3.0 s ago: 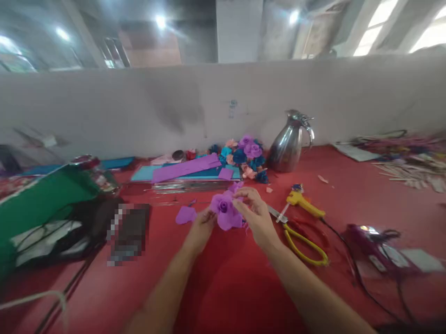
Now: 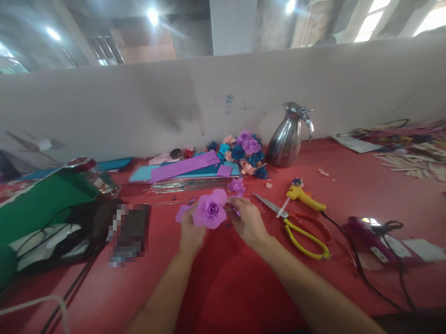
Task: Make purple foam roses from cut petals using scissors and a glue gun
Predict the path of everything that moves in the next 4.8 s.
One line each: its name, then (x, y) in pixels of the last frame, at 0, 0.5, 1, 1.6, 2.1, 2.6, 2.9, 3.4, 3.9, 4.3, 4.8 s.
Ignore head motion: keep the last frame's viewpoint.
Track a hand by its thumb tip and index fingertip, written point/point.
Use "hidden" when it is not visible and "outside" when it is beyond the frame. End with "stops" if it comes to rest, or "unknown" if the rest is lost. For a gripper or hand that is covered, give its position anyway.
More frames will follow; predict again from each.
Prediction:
large purple foam rose: (210, 210) (204, 203) (198, 197) (203, 198) (200, 197) (202, 202) stops
yellow hot glue gun: (302, 196) (302, 196) (302, 196) (302, 196) (300, 194) (299, 192) (263, 199) (241, 211) (240, 211) (240, 207) (277, 185)
purple foam petal: hidden hidden (225, 206) (221, 197) (220, 200) (217, 212) stops
right hand: (229, 208)/(221, 207) (216, 225)/(215, 220) (231, 208)/(228, 209) (228, 205)/(227, 205) (285, 188)/(285, 183) (304, 196)/(306, 190) (259, 208)/(261, 211) (240, 219)/(249, 227) (237, 218)/(246, 223) (238, 215)/(247, 221) (274, 193)/(278, 193)

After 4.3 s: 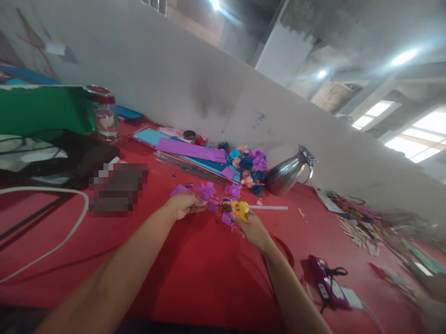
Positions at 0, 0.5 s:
yellow hot glue gun: (239, 209) (272, 204)
right hand: (232, 215)/(236, 223) (265, 210)/(267, 211)

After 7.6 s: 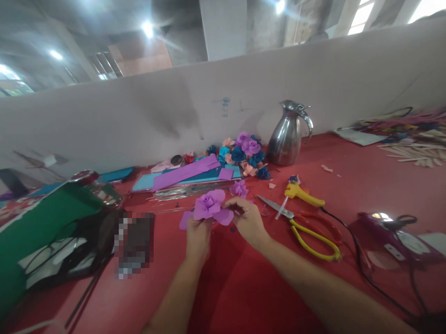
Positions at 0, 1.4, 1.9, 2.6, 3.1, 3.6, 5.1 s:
yellow and red handled scissors: (302, 227) (302, 227) (302, 227) (302, 227) (302, 227) (302, 227) (296, 236)
purple foam petal: (224, 216) (232, 206) (228, 199) (230, 204) (231, 208) (226, 208) hidden
right hand: (227, 213)/(223, 210) (225, 208)/(228, 205) (225, 211)/(219, 216) (223, 211)/(218, 214) (225, 213)/(217, 216) (225, 213)/(216, 209) (288, 222)/(278, 221)

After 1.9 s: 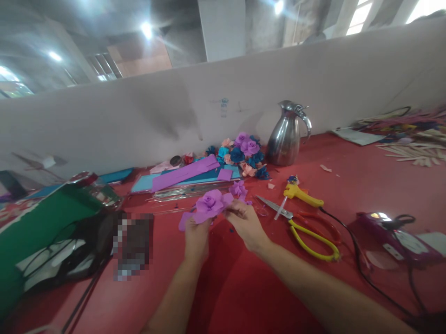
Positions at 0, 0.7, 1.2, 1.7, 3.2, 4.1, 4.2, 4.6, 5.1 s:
large purple foam rose: (210, 205) (211, 207) (212, 210) (207, 210) (203, 209) (234, 268) (243, 273) (257, 274) (269, 283)
yellow and red handled scissors: (302, 226) (302, 226) (302, 226) (302, 226) (295, 236) outside outside outside hidden
purple foam petal: (227, 199) (229, 204) (230, 209) (225, 209) hidden hidden hidden hidden hidden
left hand: (216, 213)/(214, 209) (216, 213)/(215, 206) (218, 214)/(214, 207) (210, 214)/(208, 217) (201, 214)/(199, 206) (238, 281)/(230, 262) (246, 286)/(235, 267) (257, 288)/(249, 271) (267, 299)/(262, 280)
right hand: (224, 212)/(218, 217) (222, 212)/(217, 215) (224, 214)/(216, 217) (224, 214)/(214, 210) (287, 222)/(277, 221) outside/(336, 295) outside/(334, 319) outside/(321, 320) outside/(322, 328)

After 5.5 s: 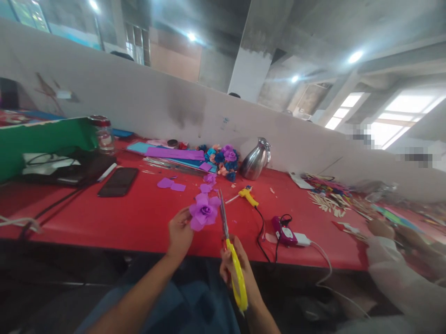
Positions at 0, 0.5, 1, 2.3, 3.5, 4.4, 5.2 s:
large purple foam rose: (205, 211) (206, 210) (206, 210) (196, 204) (189, 207) (193, 209) (198, 217)
yellow and red handled scissors: (230, 249) (230, 246) (229, 246) (234, 245) (240, 241) (236, 243) (241, 240)
left hand: (201, 215)/(202, 208) (203, 214)/(203, 207) (203, 215)/(204, 208) (196, 210)/(193, 211) (192, 211)/(190, 210) (196, 214)/(195, 213) (198, 217)/(195, 221)
right hand: (226, 249)/(223, 236) (225, 250)/(224, 237) (224, 248)/(222, 238) (232, 246)/(228, 244) (241, 239)/(229, 238) (233, 245)/(223, 243) (238, 244)/(230, 237)

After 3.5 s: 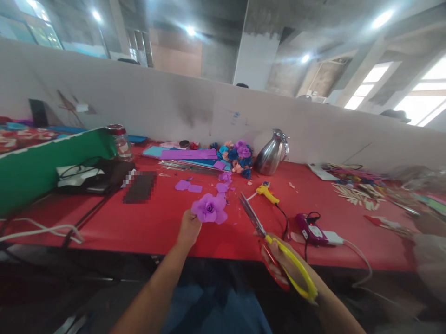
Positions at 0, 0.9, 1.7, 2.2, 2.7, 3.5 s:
large purple foam rose: (210, 209) (213, 211) (220, 219) (216, 223) (211, 211) (206, 168)
yellow and red handled scissors: (270, 245) (267, 248) (272, 245) (269, 243) (276, 234) (259, 220)
left hand: (214, 213)/(211, 211) (218, 216)/(216, 215) (221, 219)/(217, 223) (217, 224)/(217, 226) (214, 216)/(211, 213) (208, 178)/(205, 177)
right hand: (269, 242)/(254, 238) (262, 249)/(248, 245) (268, 248)/(255, 238) (266, 250)/(252, 240) (268, 234)/(265, 228) (258, 224)/(260, 219)

